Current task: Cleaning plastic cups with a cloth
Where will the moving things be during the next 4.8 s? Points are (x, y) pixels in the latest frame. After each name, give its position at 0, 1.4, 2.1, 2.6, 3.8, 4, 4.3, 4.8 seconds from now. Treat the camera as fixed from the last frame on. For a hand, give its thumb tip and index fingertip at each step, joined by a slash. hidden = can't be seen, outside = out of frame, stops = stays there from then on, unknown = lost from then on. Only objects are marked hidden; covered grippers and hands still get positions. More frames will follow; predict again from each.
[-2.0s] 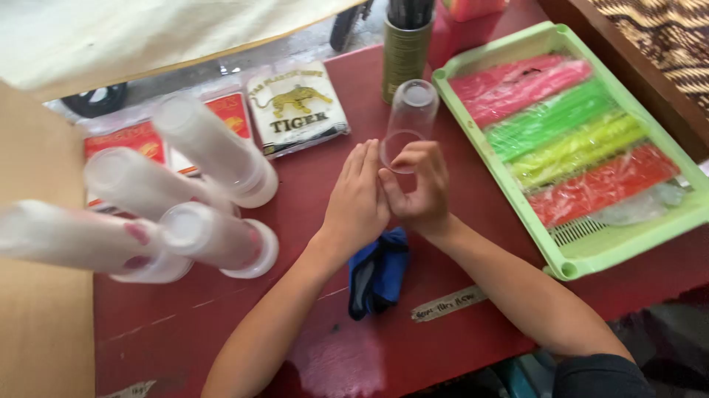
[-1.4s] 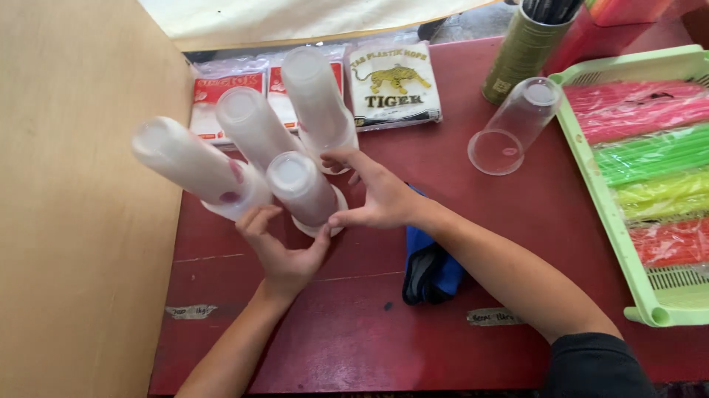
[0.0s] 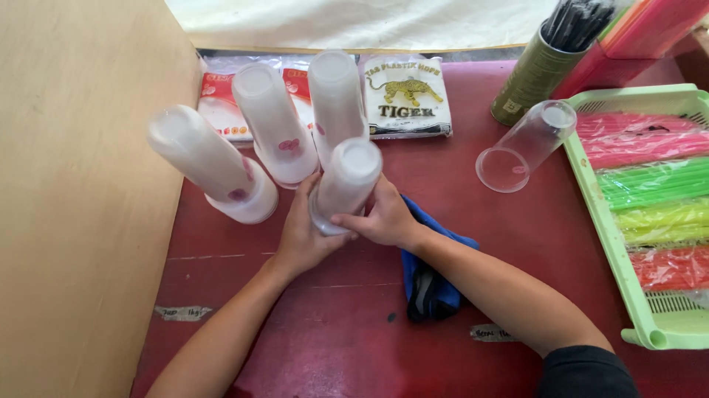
clear plastic cup: (347, 181) (354, 177) (371, 160) (437, 111) (417, 185) (428, 187) (409, 192) (397, 191)
short stack of plastic cups: (342, 192) (345, 196) (351, 195) (333, 195) (318, 179) stops
left hand: (354, 238)/(318, 171) (352, 235)/(324, 179) (351, 238)/(325, 176) (342, 221)/(317, 183) (412, 233)/(368, 175) (416, 237)/(391, 183) (418, 234)/(393, 181) (418, 236)/(387, 178)
right hand: (334, 220)/(350, 173) (350, 209)/(369, 170) (371, 193)/(387, 134) (445, 135)/(443, 99) (412, 215)/(427, 164) (415, 210)/(418, 172) (414, 233)/(421, 186) (424, 230)/(433, 219)

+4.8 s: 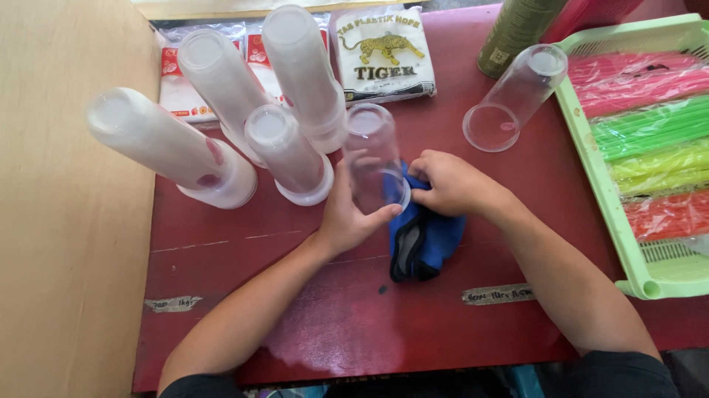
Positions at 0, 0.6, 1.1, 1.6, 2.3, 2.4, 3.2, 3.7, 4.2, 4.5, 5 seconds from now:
clear plastic cup: (374, 160) (376, 168) (376, 172) (371, 178) (371, 185) (374, 186) (374, 186) (375, 181) (376, 180) (373, 183) (377, 190)
blue cloth with black trim: (424, 230) (420, 185) (421, 195) (413, 194) (411, 187) (410, 183) (411, 181) (406, 190) (421, 200) stops
left hand: (401, 206)/(362, 147) (387, 195)/(371, 143) (366, 175)/(377, 152) (367, 181)/(353, 136) (377, 195)/(356, 133) (380, 196)/(354, 131) (388, 201)/(363, 129) (392, 202)/(363, 126) (398, 208)/(375, 142) (397, 209)/(376, 145) (409, 216)/(391, 156)
right hand: (409, 198)/(418, 185) (404, 148)/(411, 130) (402, 155)/(385, 154) (389, 163)/(389, 152) (409, 148)/(391, 134) (408, 150)/(392, 139) (407, 155)/(399, 137) (391, 177)/(385, 156) (415, 154)/(403, 136) (403, 172)/(390, 152) (400, 205)/(387, 185)

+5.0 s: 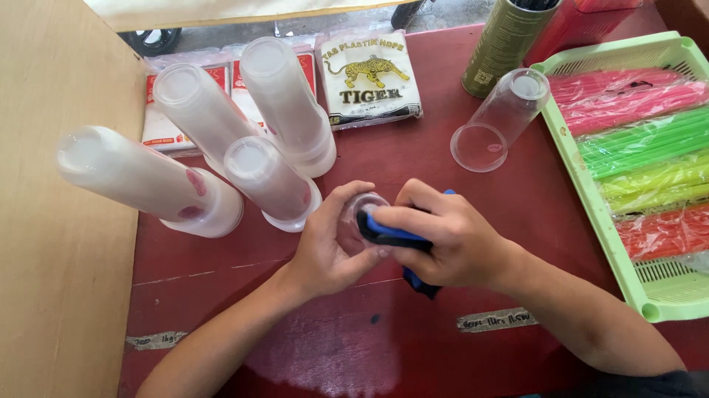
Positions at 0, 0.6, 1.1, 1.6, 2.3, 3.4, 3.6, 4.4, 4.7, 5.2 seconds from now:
blue cloth with black trim: (408, 240) (440, 276) (435, 250) (446, 258) (410, 245) (392, 248) (395, 243) (397, 250) (389, 255) (395, 251)
left hand: (397, 249)/(376, 186) (410, 231)/(387, 184) (402, 242)/(385, 183) (399, 247)/(384, 189) (383, 248)/(359, 188) (380, 240)/(357, 184) (386, 244)/(361, 184) (380, 237)/(362, 181) (381, 237)/(361, 173) (381, 241)/(359, 187)
right hand: (386, 239)/(372, 218) (391, 251)/(371, 248) (400, 211)/(378, 202) (406, 222)/(384, 214) (393, 210)/(377, 194) (381, 217)/(378, 200) (378, 224)/(379, 200) (396, 197)/(387, 189) (395, 206)/(387, 197) (393, 199)/(387, 193)

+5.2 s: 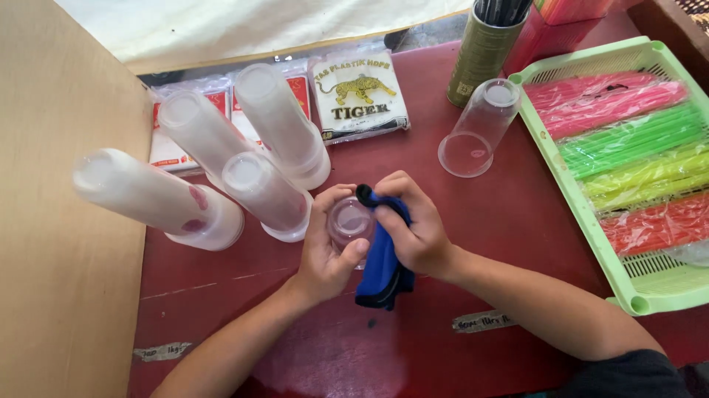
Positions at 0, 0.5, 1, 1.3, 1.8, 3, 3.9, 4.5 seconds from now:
blue cloth with black trim: (383, 252) (390, 254) (382, 249) (386, 247) (380, 256) (393, 238) (395, 245) (384, 249)
left hand: (368, 242)/(348, 193) (369, 237)/(344, 184) (372, 240)/(335, 184) (379, 248)/(346, 201) (380, 252)/(343, 204) (376, 242)/(333, 202) (375, 259)/(326, 196) (362, 252)/(339, 196)
right hand: (380, 203)/(374, 197) (377, 191)/(368, 186) (376, 205)/(371, 194) (377, 200)/(371, 189) (368, 216)/(363, 204) (377, 190)/(374, 180) (371, 194)/(368, 186) (373, 212)/(371, 199)

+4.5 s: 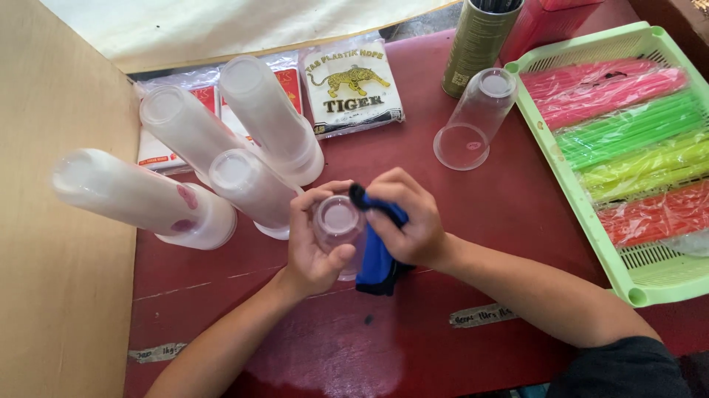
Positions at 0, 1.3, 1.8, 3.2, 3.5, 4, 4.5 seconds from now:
clear plastic cup: (340, 230) (346, 234) (352, 238) (354, 233) (356, 237) (359, 238) (354, 220)
blue cloth with black trim: (379, 245) (381, 250) (392, 249) (398, 253) (399, 250) (400, 259) (397, 241)
left hand: (356, 250)/(332, 193) (363, 245)/(341, 191) (373, 256)/(352, 198) (380, 251)/(351, 194) (379, 252)/(361, 193) (374, 250)/(353, 194) (384, 215)/(356, 166)
right hand: (367, 208)/(365, 195) (367, 224)/(360, 210) (367, 228)/(350, 219) (364, 220)/(347, 214) (370, 237)/(349, 231) (367, 231)/(350, 223) (365, 194)/(352, 184)

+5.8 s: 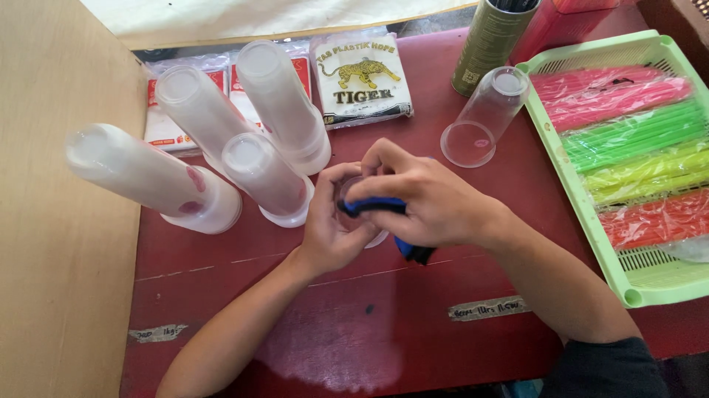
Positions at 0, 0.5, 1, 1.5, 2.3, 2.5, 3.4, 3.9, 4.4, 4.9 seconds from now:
blue cloth with black trim: (401, 221) (412, 229) (418, 227) (427, 231) (410, 229) (398, 227) (385, 221) (390, 222) (390, 222) (386, 235)
left hand: (386, 218)/(362, 168) (388, 222)/(365, 170) (390, 224)/(366, 171) (395, 222)/(371, 169) (391, 230)/(357, 170) (385, 219)/(358, 164) (373, 213)/(348, 158) (376, 215)/(351, 159) (336, 197)/(343, 155) (330, 183)/(350, 150)
right hand: (369, 215)/(349, 205) (372, 206)/(353, 201) (374, 214)/(362, 203) (388, 219)/(371, 209) (376, 204)/(352, 190) (366, 196)/(340, 188) (363, 199)/(355, 190) (366, 183)/(362, 176) (373, 170)/(374, 162) (361, 199)/(361, 186)

